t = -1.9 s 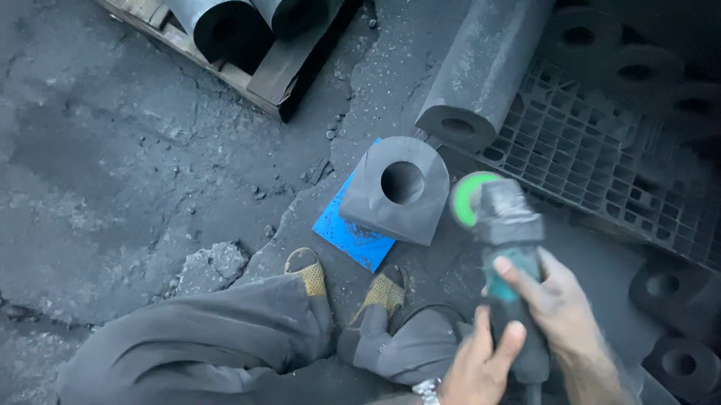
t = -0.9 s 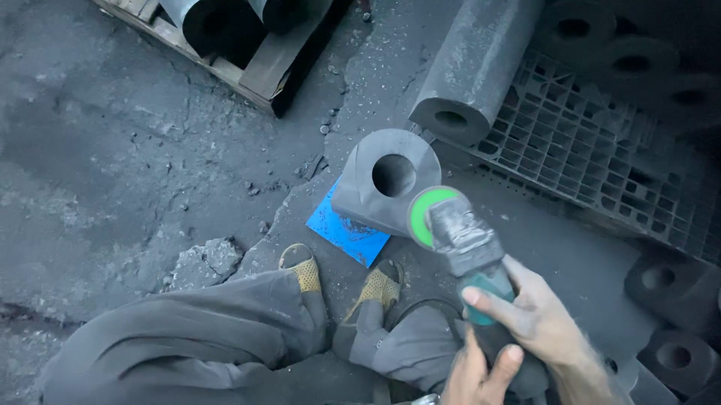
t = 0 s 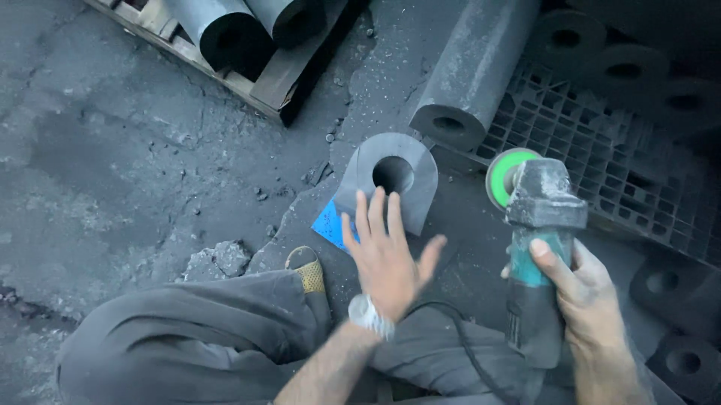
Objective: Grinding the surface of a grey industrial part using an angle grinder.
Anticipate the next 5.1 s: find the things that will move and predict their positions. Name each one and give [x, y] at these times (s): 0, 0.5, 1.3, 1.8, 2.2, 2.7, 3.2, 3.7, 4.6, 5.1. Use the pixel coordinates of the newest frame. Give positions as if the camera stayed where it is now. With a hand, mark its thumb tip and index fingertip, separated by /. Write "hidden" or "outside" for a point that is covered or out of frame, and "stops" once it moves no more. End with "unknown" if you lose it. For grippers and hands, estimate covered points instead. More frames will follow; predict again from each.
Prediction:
angle grinder with green disc: [540, 245] [506, 254] [471, 262] [467, 253] [448, 253] [477, 267] [485, 266] [492, 265] [523, 252] [498, 258]
left hand: [442, 239]/[400, 197] [389, 256]/[403, 210] [488, 334]/[483, 307] [488, 347]/[470, 311] [474, 321]/[466, 290] [498, 342]/[484, 304] [504, 346]/[482, 313] [509, 340]/[489, 307] [354, 230]/[388, 209] [438, 282]/[417, 258]
right hand: [536, 244]/[527, 241] [499, 258]/[492, 252] [461, 278]/[463, 267] [458, 267]/[457, 257] [439, 274]/[442, 257] [466, 286]/[472, 267] [476, 284]/[475, 269] [483, 284]/[483, 268] [510, 265]/[505, 252] [489, 271]/[486, 256]

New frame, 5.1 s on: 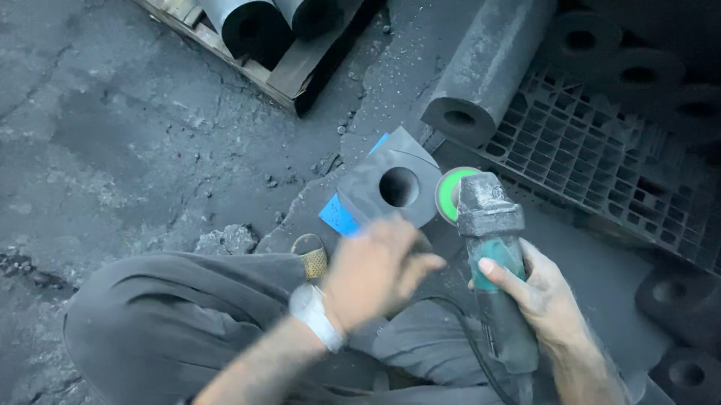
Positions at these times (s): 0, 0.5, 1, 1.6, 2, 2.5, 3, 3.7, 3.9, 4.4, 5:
angle grinder with green disc: [495, 250] [474, 262] [463, 257] [477, 261] [466, 268] [480, 269] [502, 257] [463, 267] [494, 267] [489, 270] [464, 279]
left hand: [435, 269]/[416, 247] [476, 314]/[460, 316] [474, 320]/[454, 318] [484, 324]/[464, 322] [479, 334]/[460, 328] [484, 334]/[467, 328] [503, 314]/[480, 314] [476, 334]/[460, 320] [500, 334]/[480, 328] [495, 338]/[478, 333] [481, 351]/[446, 312]
right hand: [485, 262]/[483, 249] [465, 280]/[466, 263] [457, 277]/[456, 257] [467, 283]/[473, 263] [459, 292]/[462, 270] [468, 291]/[469, 272] [497, 276]/[497, 261] [450, 288]/[455, 266] [483, 288]/[489, 268] [477, 293]/[483, 271] [457, 302]/[455, 266]

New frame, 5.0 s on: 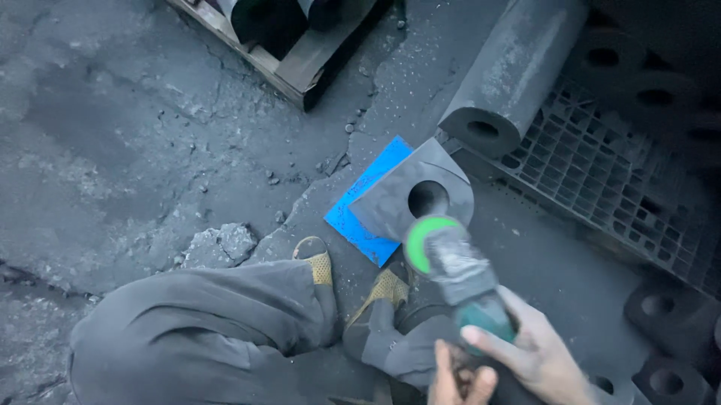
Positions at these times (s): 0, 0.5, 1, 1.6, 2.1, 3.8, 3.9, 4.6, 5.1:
angle grinder with green disc: [472, 301] [469, 297] [575, 269] [539, 279] [526, 279] [535, 276] [531, 278] [527, 270] [533, 280]
grey D-shaped part with bore: [416, 198] [416, 198] [416, 198] [418, 216] [411, 212] [400, 199] stops
left hand: [483, 375]/[448, 331] [477, 370]/[448, 331] [464, 269]/[425, 219] [379, 253]/[408, 230] [400, 269]/[412, 229] unknown
right hand: [471, 331]/[465, 288] [466, 327]/[460, 296] [572, 269]/[560, 260] [530, 290]/[517, 276] [514, 293]/[509, 278] [524, 284]/[521, 269] [521, 288]/[516, 273] [517, 281]/[510, 265] [521, 290]/[512, 271]

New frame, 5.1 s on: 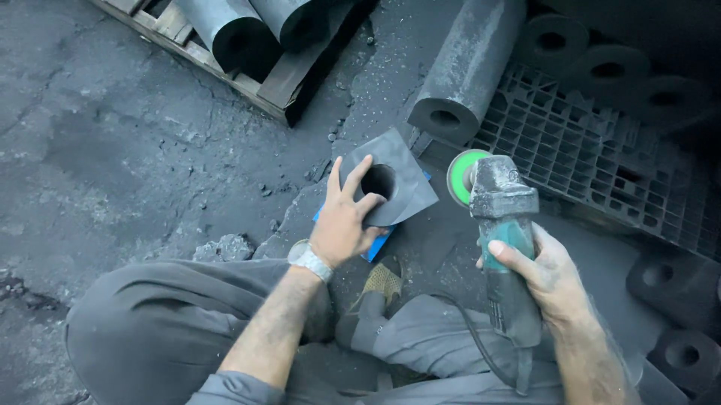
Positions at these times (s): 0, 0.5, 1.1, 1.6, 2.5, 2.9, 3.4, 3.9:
angle grinder with green disc: [506, 236] [483, 246] [473, 250] [463, 256] [481, 255] [480, 254] [458, 259] [473, 240]
left hand: [382, 232]/[379, 199] [453, 276]/[429, 254] [476, 295]/[475, 279] [465, 300]/[463, 280] [478, 305]/[465, 290] [481, 314]/[473, 293] [469, 305]/[467, 289] [471, 290]/[464, 275]
right hand: [493, 244]/[490, 234] [470, 257]/[473, 247] [462, 265]/[467, 255] [452, 270]/[457, 254] [460, 266]/[467, 253] [461, 271]/[469, 260] [449, 273]/[456, 255] [458, 258]/[465, 245]

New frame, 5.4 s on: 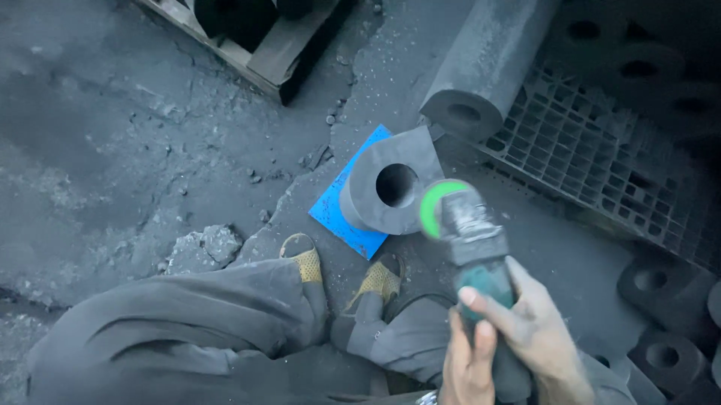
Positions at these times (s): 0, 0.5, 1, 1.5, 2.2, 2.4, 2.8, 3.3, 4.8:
angle grinder with green disc: [481, 270] [483, 272] [492, 274] [472, 287] [503, 269] [473, 266] [470, 267] [523, 257] [491, 272]
left hand: [488, 322]/[466, 299] [482, 339]/[462, 313] [487, 328]/[481, 302] [481, 339]/[475, 309] [500, 328]/[471, 304] [477, 320]/[473, 290] [469, 319]/[461, 296] [507, 300]/[491, 285] [489, 317]/[471, 294]
right hand: [470, 292]/[473, 270] [469, 300]/[472, 275] [474, 294]/[479, 276] [461, 308]/[465, 280] [489, 283]/[492, 269] [462, 288]/[466, 268] [457, 287]/[462, 269] [516, 261]/[506, 255] [490, 275]/[479, 274]

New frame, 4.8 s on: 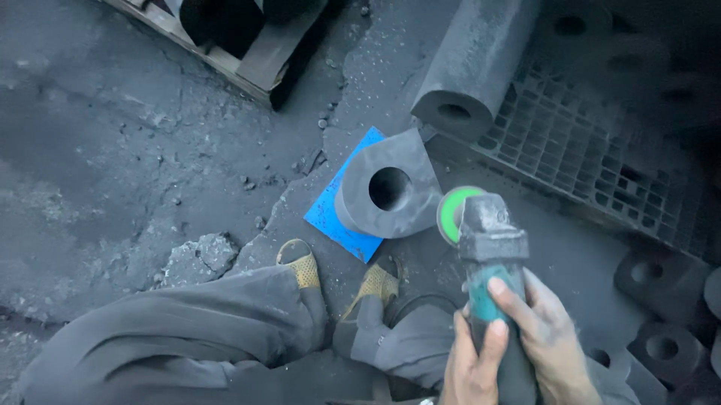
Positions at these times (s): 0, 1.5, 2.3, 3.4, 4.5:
angle grinder with green disc: [492, 276] [490, 288] [474, 291] [499, 276] [501, 286]
left hand: [491, 321]/[472, 297] [496, 347]/[465, 320] [488, 352]/[472, 315] [502, 329]/[475, 303] [509, 346]/[479, 309]
right hand: [492, 279]/[481, 278] [489, 303]/[479, 292] [475, 309]/[469, 290] [499, 282]/[487, 278] [504, 286]/[489, 288]

